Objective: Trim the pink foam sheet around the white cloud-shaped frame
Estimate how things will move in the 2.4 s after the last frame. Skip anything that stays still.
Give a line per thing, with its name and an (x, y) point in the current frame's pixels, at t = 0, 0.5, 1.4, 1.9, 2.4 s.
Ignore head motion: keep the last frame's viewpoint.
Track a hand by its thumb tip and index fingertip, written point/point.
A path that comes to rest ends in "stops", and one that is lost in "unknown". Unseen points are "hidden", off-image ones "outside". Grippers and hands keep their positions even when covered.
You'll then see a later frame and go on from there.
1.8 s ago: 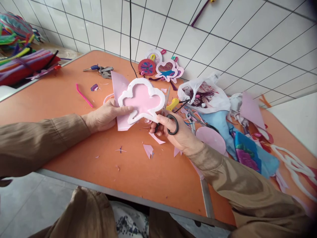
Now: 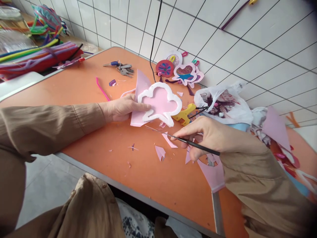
white cloud-shaped frame on pink foam sheet: (158, 103) (160, 108) (163, 119) (163, 121) (163, 124)
black-handled scissors: (182, 140) (229, 105) (207, 119) (209, 125) (207, 128)
right hand: (186, 155)/(185, 143) (233, 119)/(204, 112) (209, 132)/(189, 121) (204, 141)/(193, 131) (207, 147)/(183, 124)

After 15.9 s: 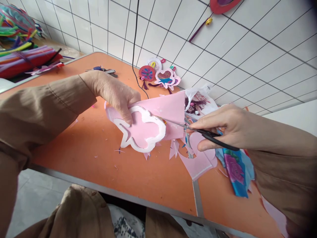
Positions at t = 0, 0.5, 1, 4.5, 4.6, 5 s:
white cloud-shaped frame on pink foam sheet: (142, 127) (142, 126) (143, 124) (144, 112) (144, 111) (150, 108)
left hand: (134, 132)/(121, 125) (133, 132)/(122, 126) (132, 129)/(121, 122) (136, 104)/(135, 101) (133, 104)/(130, 101) (145, 106)/(138, 99)

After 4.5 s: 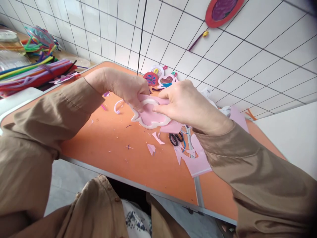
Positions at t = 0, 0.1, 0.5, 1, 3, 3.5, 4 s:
left hand: (144, 107)/(143, 105) (142, 107)/(139, 104) (153, 108)/(146, 103) unknown
right hand: (153, 104)/(175, 105) (153, 103)/(183, 102) (165, 106)/(189, 109) (159, 109)/(187, 113) (161, 114)/(180, 117) (164, 102)/(180, 117) (180, 137)/(179, 136)

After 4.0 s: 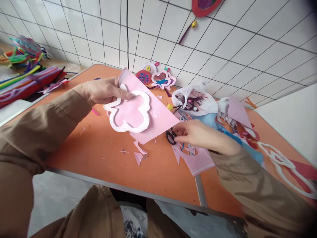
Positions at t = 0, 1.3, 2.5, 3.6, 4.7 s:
white cloud-shaped frame on pink foam sheet: hidden (122, 117) (129, 119) stops
black-handled scissors: (172, 135) hidden (179, 133) (179, 135) (177, 137)

